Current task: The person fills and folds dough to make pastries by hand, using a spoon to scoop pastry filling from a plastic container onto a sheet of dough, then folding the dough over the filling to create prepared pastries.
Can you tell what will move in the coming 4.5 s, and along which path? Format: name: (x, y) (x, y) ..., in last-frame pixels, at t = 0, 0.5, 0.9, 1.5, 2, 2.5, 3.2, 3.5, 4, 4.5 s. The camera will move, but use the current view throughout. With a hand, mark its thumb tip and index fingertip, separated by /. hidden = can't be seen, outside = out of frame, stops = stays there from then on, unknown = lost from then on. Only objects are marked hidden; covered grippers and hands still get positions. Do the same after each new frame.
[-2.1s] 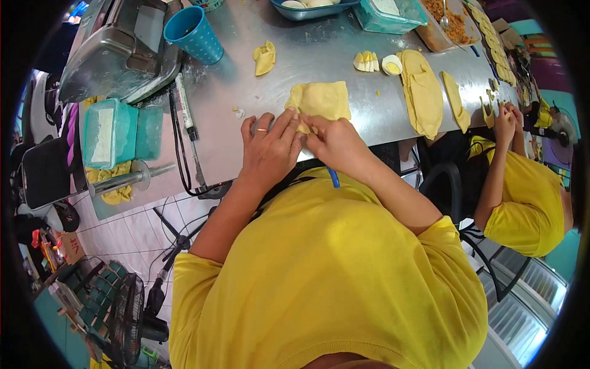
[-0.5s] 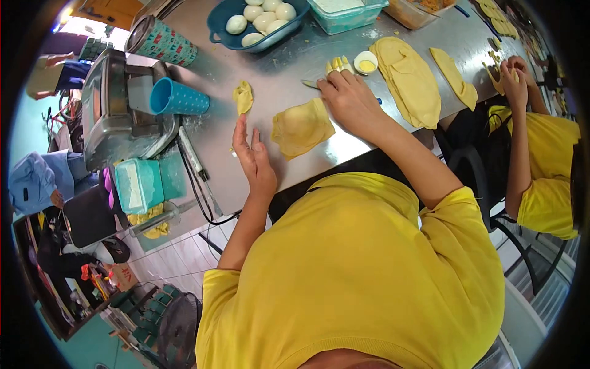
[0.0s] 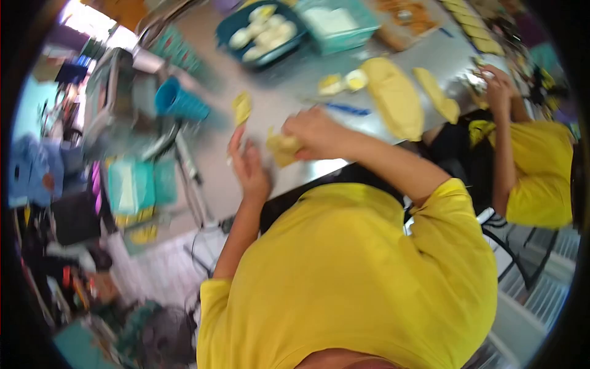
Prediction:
folded dough pastry: (284, 148) (299, 113) (286, 124) (446, 58) (444, 49) (444, 45) (444, 45) hidden hidden hidden
small dough scrap: (242, 107) (242, 107) (242, 107) (242, 107) (242, 107) (242, 107) (232, 151) (236, 164) hidden hidden
dough trimming strip: hidden (294, 152) (287, 153) (308, 130) (254, 137) (223, 98) (230, 145) (232, 160) hidden hidden
left hand: (252, 147)/(240, 129) (269, 111)/(279, 107) (268, 115)/(281, 117) (299, 151)/(297, 142) (233, 136)/(237, 131) (236, 96)/(223, 88) (218, 138)/(221, 134) (225, 155)/(220, 138) (122, 268)/(130, 259) (119, 226)/(114, 218)
right hand: (296, 155)/(290, 136) (291, 124)/(283, 97) (288, 132)/(276, 104) (445, 58)/(444, 55) (428, 56)/(433, 48) (394, 92)/(394, 83) (406, 86)/(403, 78) (402, 79)/(391, 69) (397, 75)/(393, 73) (397, 89)/(393, 82)

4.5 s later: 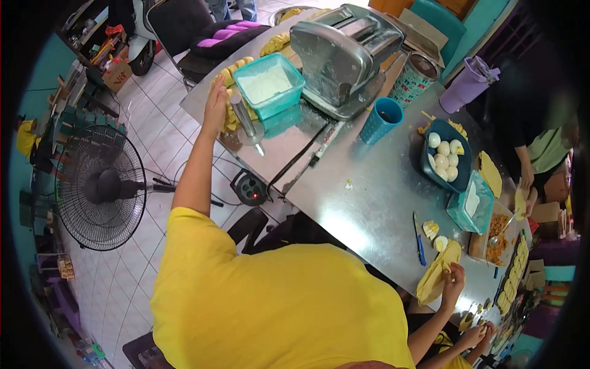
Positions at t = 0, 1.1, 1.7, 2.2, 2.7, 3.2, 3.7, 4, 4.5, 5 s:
oval dough sheet: (438, 272) (423, 236) (424, 235) (416, 230) (424, 188) (394, 211) stops
boiled egg slice: hidden hidden hidden hidden hidden (441, 238) (439, 236) (439, 231) (382, 232) (384, 231)
left hand: (222, 87)/(225, 75) (430, 253)/(437, 241) (438, 224)/(431, 229) (435, 225)/(433, 222) (437, 190)/(435, 184) (370, 243)/(377, 235) (390, 250)/(405, 231) (374, 232)/(385, 213) (372, 232)/(383, 215) (380, 233)/(383, 227)
right hand: (446, 272)/(450, 266) (432, 260)/(446, 237) (434, 252)/(443, 234) (442, 234)/(441, 225) (444, 215)/(448, 204) (393, 254)/(394, 247) (434, 241)/(440, 235) (434, 239)/(439, 233) (384, 239)/(386, 234) (442, 249)/(449, 247)

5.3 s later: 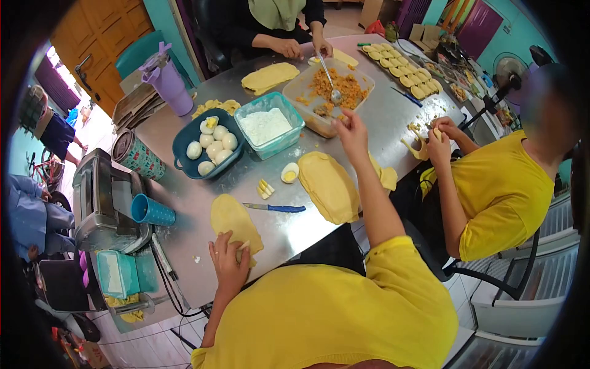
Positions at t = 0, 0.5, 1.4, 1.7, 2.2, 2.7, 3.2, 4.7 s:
metal spoon: (330, 115) (335, 101) (318, 99) (315, 97) (313, 92) (344, 89) (253, 216) (335, 116)
left hand: (247, 251)/(240, 244) (236, 259)/(224, 248) (237, 259)/(229, 247) (237, 258)/(230, 248) (238, 257)/(231, 248) (240, 256)/(232, 246) (224, 239)/(212, 226) (239, 247)/(233, 239)
right hand: (334, 122)/(341, 115) (335, 76)/(335, 75) (330, 95)/(325, 96) (334, 91)/(326, 94) (344, 85)/(335, 87) (361, 85)/(353, 85) (278, 191)/(271, 195) (350, 114)/(347, 112)

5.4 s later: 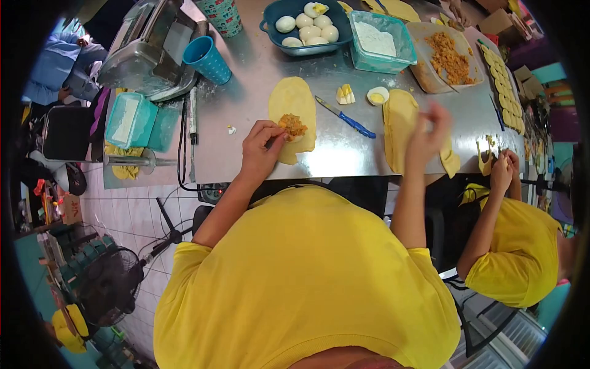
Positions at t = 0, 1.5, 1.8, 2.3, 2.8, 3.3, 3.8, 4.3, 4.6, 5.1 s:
oval dough sheet: (293, 116) (293, 117) (293, 118) (293, 118) (292, 123) (295, 133) (292, 136) (293, 136) (287, 136) (282, 128)
left hand: (284, 136)/(282, 131) (277, 132)/(277, 129) (276, 132)/(277, 129) (283, 137)/(283, 130) (278, 130)/(277, 130) (290, 140)/(278, 120) (295, 142)/(280, 116) (279, 137)/(271, 120) (268, 134)/(265, 120) (262, 142)/(266, 119)
right hand: (417, 111)/(428, 104) (315, 130)/(313, 126) (300, 84)/(300, 80) (284, 83)/(288, 81) (282, 94)/(285, 93) (308, 171)/(296, 159) (316, 135)/(314, 116) (313, 153)/(312, 139) (295, 157)/(290, 145) (278, 147)/(275, 134)

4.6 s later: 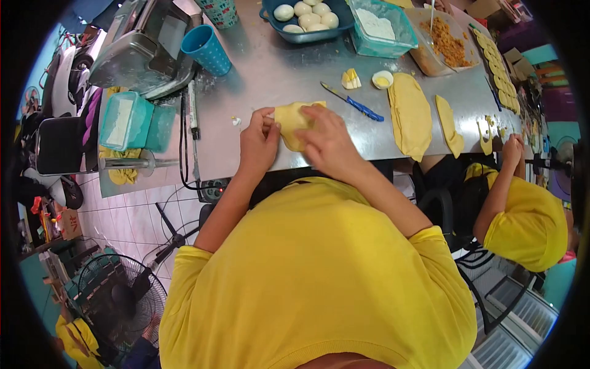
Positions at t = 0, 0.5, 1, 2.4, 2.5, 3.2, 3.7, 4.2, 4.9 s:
blue-handled knife: (353, 102) (353, 102) (353, 102) (302, 126) (295, 139) (313, 147) (323, 99) (332, 55) (329, 93)
oval dough sheet: (295, 124) (289, 116) (301, 124) (295, 121) (296, 115) (298, 122) (304, 122) (307, 119) (294, 119)
left hand: (276, 122)/(272, 108) (271, 131)/(274, 106) (270, 124)/(276, 103) (279, 145)/(280, 130) (278, 146)/(278, 134) (276, 147)/(278, 132) (316, 162)/(316, 127) (316, 158)/(313, 129) (297, 138)/(276, 97)
right hand: (308, 143)/(302, 131) (287, 135)/(283, 122) (328, 124)/(322, 106) (301, 132)/(305, 127) (288, 131)/(292, 123) (309, 156)/(299, 144) (338, 121)/(330, 123) (329, 70)/(329, 70) (293, 132)/(292, 111)

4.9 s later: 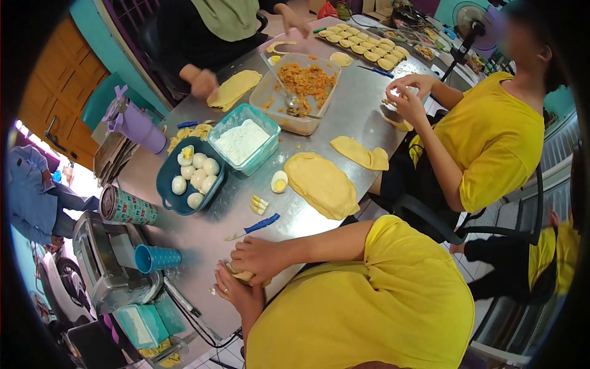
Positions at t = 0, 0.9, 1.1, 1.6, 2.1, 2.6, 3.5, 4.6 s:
oval dough sheet: (242, 272) (347, 89) stops
dough trimming strip: hidden (262, 255) (259, 263) (214, 294) outside hidden hidden hidden
left hand: (257, 276)/(220, 265) (262, 276)/(259, 275) (252, 280)/(251, 282) (209, 296)/(207, 297) outside (151, 358)/(147, 355) (245, 285)/(234, 278) (253, 276)/(244, 266)
right hand: (249, 280)/(237, 268) (353, 83)/(353, 84) (351, 93)/(361, 88) (279, 224)/(263, 216) (261, 254)/(257, 251) (276, 239)/(272, 236) (304, 159)/(303, 153) (309, 176)/(305, 172)

